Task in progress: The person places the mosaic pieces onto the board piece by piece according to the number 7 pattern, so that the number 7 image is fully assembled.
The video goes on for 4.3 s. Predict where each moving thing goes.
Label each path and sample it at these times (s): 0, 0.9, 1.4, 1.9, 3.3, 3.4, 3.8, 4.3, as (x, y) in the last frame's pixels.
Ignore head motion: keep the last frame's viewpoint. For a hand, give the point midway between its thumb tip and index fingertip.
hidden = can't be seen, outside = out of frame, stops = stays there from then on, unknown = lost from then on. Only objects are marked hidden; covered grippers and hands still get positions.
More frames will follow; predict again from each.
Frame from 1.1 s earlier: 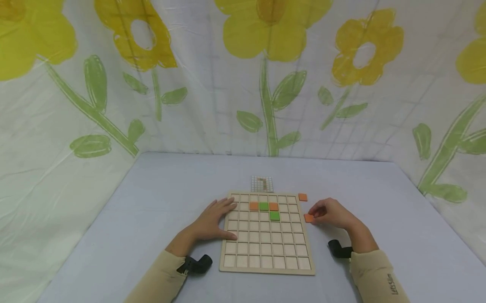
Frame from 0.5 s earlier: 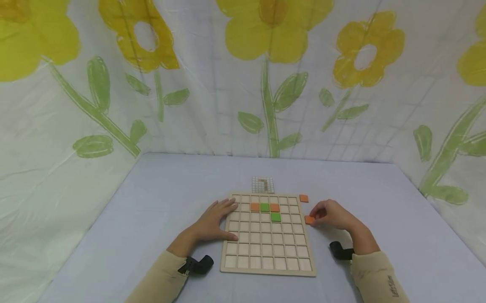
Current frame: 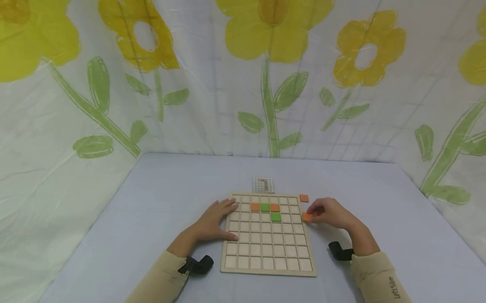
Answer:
orange square mosaic tile: (308, 217) (292, 219) (286, 221) (281, 223) (277, 227) stops
right hand: (306, 218) (290, 220) (284, 222) (278, 223) (275, 228) stops

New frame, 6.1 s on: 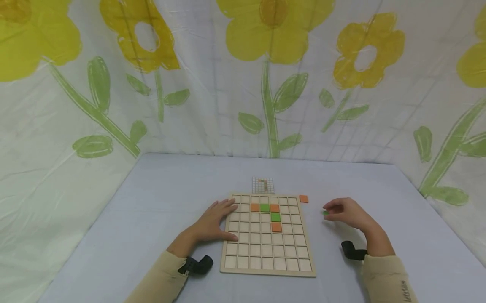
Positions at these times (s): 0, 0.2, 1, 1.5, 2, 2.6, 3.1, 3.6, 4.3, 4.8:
green square mosaic tile: (327, 214) (327, 214) (328, 217) (327, 217) (321, 218) (309, 219) (295, 223) (286, 228) (282, 233) (280, 237)
right hand: (321, 214) (325, 215) (327, 220) (326, 220) (320, 221) (307, 221) (293, 224) (285, 230) (280, 236) (278, 238)

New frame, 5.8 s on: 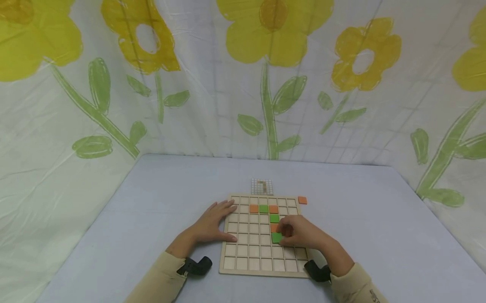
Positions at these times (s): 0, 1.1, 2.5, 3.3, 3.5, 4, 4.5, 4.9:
right hand: (275, 240) (275, 240) (275, 241) (290, 206) (295, 200) (300, 200) (302, 201) (297, 205)

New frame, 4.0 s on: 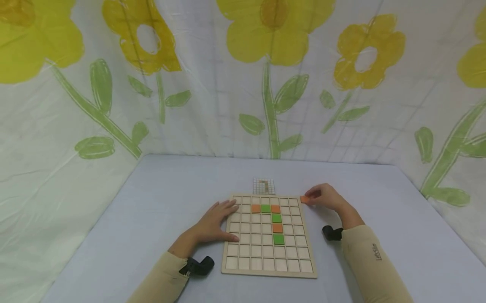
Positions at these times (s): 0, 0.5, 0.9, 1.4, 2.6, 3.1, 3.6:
orange square mosaic tile: (305, 199) (306, 200) (301, 202) (291, 220) (281, 249) stops
right hand: (302, 199) (304, 201) (299, 204) (289, 221) (279, 251) stops

